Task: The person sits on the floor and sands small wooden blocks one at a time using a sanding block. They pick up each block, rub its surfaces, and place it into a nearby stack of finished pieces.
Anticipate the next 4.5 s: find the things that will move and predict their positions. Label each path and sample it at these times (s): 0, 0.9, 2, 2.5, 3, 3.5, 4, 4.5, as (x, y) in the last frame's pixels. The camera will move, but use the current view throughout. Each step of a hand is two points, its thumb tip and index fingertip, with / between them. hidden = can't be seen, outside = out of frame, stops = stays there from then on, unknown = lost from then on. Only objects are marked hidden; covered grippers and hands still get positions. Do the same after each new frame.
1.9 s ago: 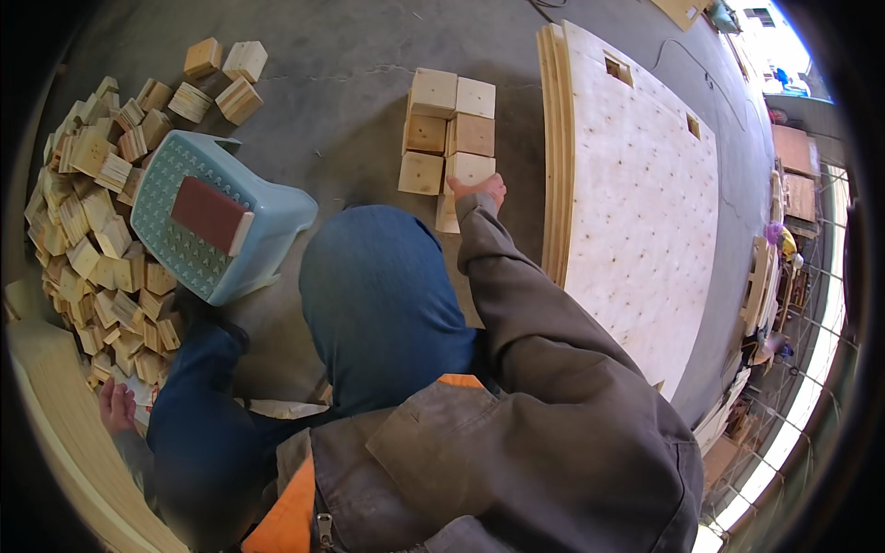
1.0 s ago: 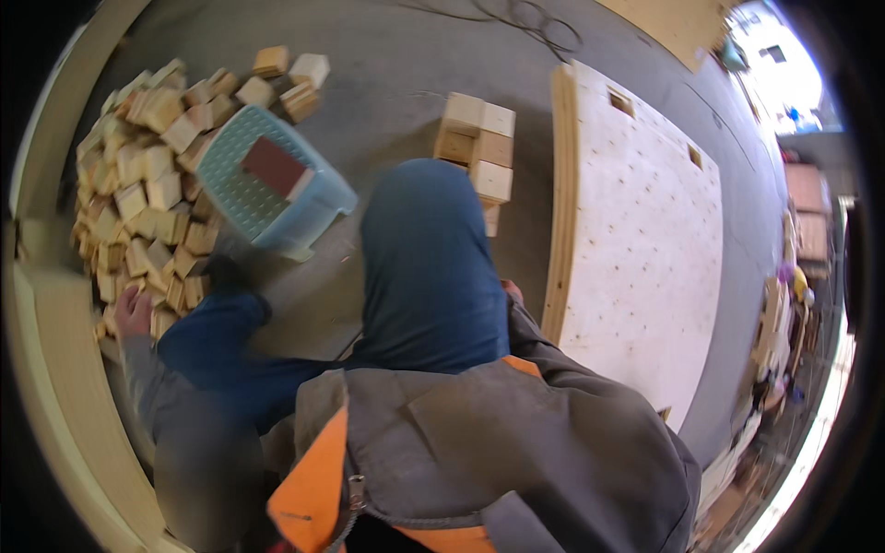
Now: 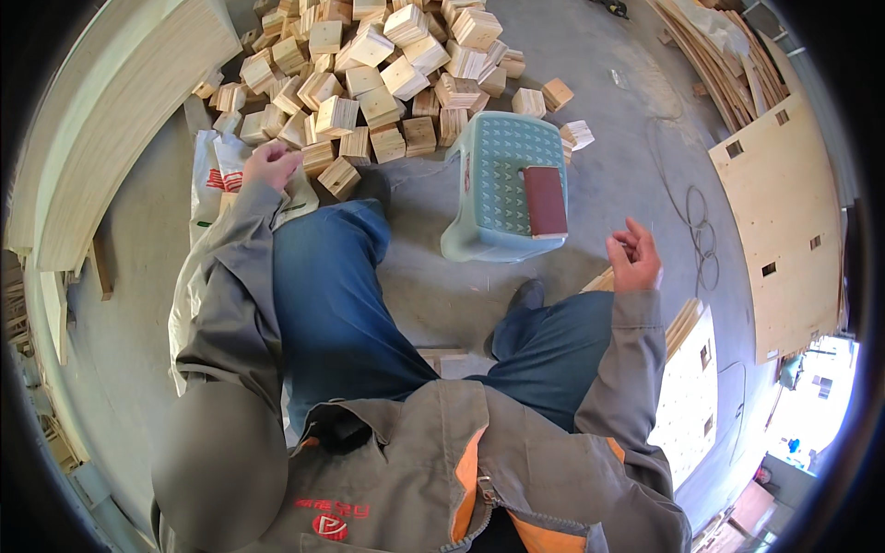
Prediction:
layered plywood block: (339, 177) (341, 182) (357, 124) (470, 155) (497, 185) (492, 189) (501, 197) (515, 200)
dark red sanding block: (545, 200) (545, 200) (545, 200) (545, 200) (545, 200) (545, 200) (540, 194) (563, 201)
left hand: (301, 158)/(292, 152) (334, 200)/(318, 165) (339, 132)/(329, 132) (461, 166)/(428, 140) (506, 222)/(472, 161) (478, 228)/(474, 156) (498, 231)/(485, 161) (511, 233)/(499, 168)
right hand: (609, 242)/(627, 219) (611, 272)/(622, 248) (613, 275)/(626, 254) (594, 256)/(609, 235) (578, 250)/(593, 228) (557, 234)/(581, 199) (521, 227)/(550, 183) (551, 216)/(580, 185)

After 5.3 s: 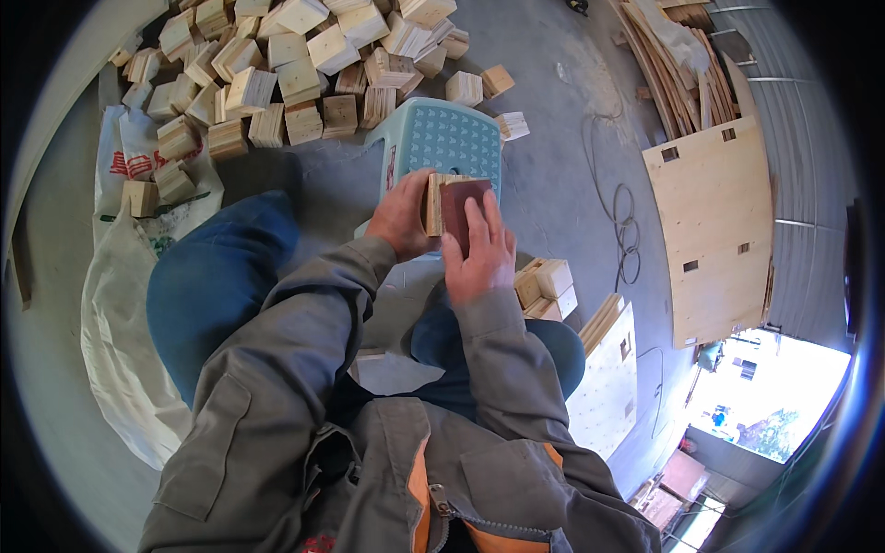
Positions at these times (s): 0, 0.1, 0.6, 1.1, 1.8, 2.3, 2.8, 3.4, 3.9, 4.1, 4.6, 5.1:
dark red sanding block: (466, 214) (468, 186) (464, 196) (450, 208) (457, 257) (465, 148) (457, 253) (467, 138) (470, 258) (471, 225) (475, 154) (465, 237)
right hand: (449, 241)/(471, 201) (450, 208)/(472, 167) (448, 221)/(468, 179) (438, 238)/(454, 193) (439, 284)/(458, 243) (447, 169)/(465, 131) (441, 282)/(458, 240) (450, 156)/(471, 120) (451, 282)/(472, 243) (455, 250)/(475, 209) (457, 174)/(477, 138) (451, 265)/(468, 224)

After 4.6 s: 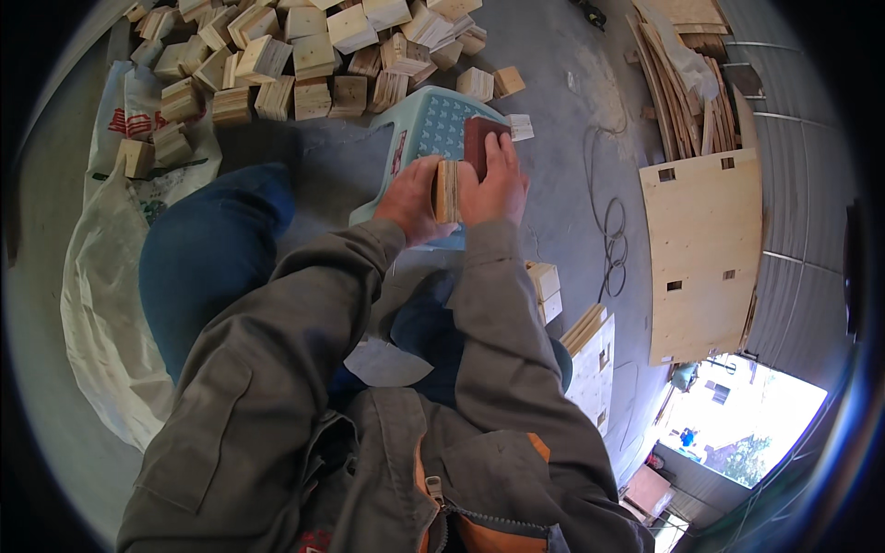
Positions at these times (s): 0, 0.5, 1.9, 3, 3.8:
dark red sanding block: (487, 149) (470, 231) (463, 127) (492, 133) (501, 172)
right hand: (465, 167)/(489, 134) (450, 257)/(472, 218) (447, 149)/(465, 112) (475, 150)/(498, 118) (483, 191)/(509, 159)

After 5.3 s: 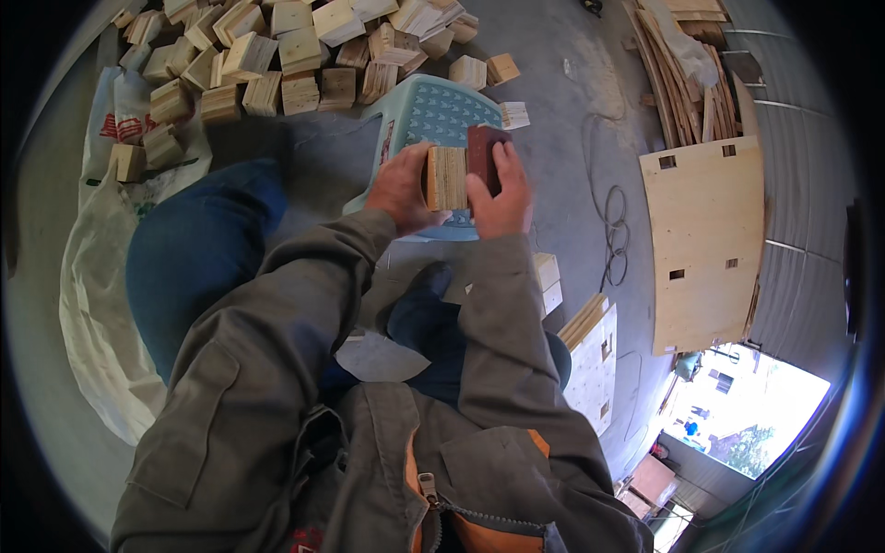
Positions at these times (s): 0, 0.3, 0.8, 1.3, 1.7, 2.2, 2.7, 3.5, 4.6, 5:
dark red sanding block: (488, 159) (479, 247) (499, 242) (522, 167) (499, 220) (500, 207) (513, 186) (501, 195) (496, 184) (497, 195)
right hand: (472, 179)/(496, 144) (457, 271)/(483, 235) (472, 265)/(497, 233) (494, 190)/(519, 157) (476, 240)/(502, 209) (477, 230)/(503, 198) (489, 210)/(515, 177) (479, 221)/(497, 185) (474, 206)/(498, 172) (476, 220)/(495, 185)

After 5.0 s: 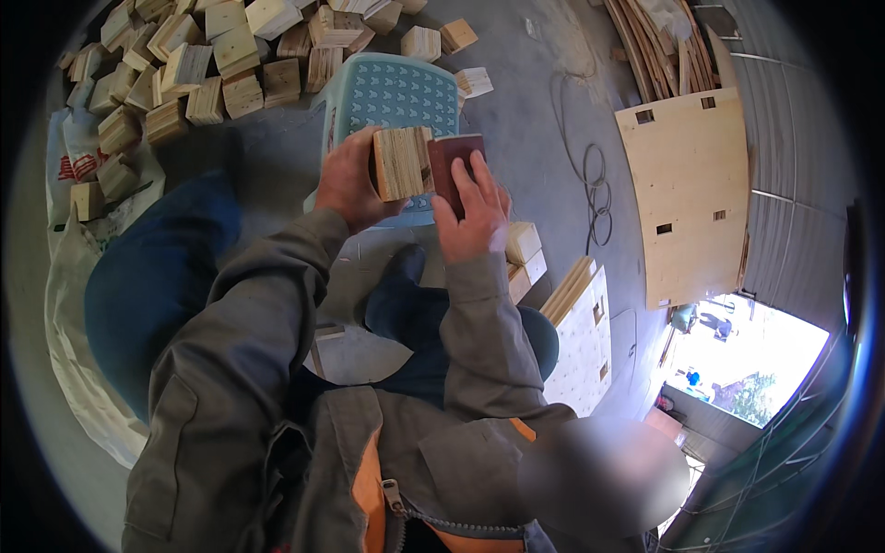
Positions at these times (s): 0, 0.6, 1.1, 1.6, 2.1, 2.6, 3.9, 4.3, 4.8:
layered plywood block: (402, 162) (406, 159) (407, 159) (401, 155) (405, 160) (349, 131) (395, 143) (403, 142) (381, 156)
dark red sanding block: (458, 171) (466, 191) (462, 176) (448, 148) (469, 182) (406, 102) (530, 218) (527, 217) (519, 217)
left hand: (403, 193)/(384, 126) (401, 189)/(383, 124) (404, 191)/(384, 125) (404, 189)/(383, 125) (403, 188)/(381, 127) (380, 167)/(352, 116) (399, 180)/(380, 106) (371, 179)/(409, 111) (343, 203)/(371, 140)
right hand: (437, 202)/(455, 161) (446, 223)/(460, 183) (443, 204)/(459, 166) (431, 176)/(447, 137) (443, 206)/(468, 171) (375, 142)/(398, 102) (510, 231)/(544, 208) (508, 236)/(543, 210) (501, 236)/(536, 207)

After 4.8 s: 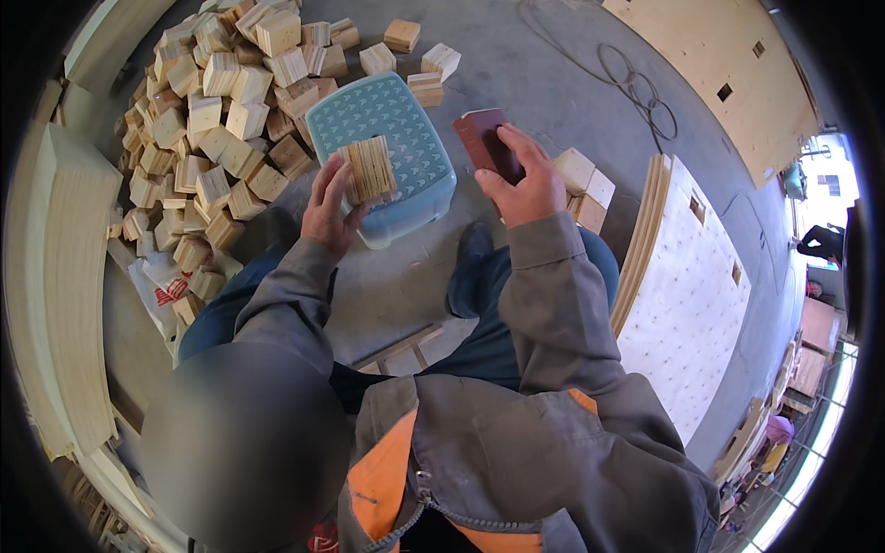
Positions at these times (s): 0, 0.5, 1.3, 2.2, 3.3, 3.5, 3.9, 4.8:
layered plywood block: (366, 170) (375, 169) (380, 174) (386, 172) (383, 172) (379, 177) (373, 175) (371, 172)
dark red sanding block: (489, 149) (429, 188) (410, 156) (428, 172) (418, 195) (396, 156) (383, 138) (380, 154)
left hand: (366, 221)/(344, 164) (393, 207)/(351, 147) (396, 207)/(353, 158) (401, 204)/(355, 154) (400, 194)/(354, 153) (401, 196)/(354, 153) (402, 194)/(357, 152) (402, 181)/(356, 147)
right hand: (482, 174)/(502, 131) (423, 210)/(436, 160) (407, 156)/(408, 133) (423, 172)/(426, 145) (417, 230)/(407, 189) (398, 182)/(387, 144) (382, 168)/(373, 130) (380, 187)/(368, 146)

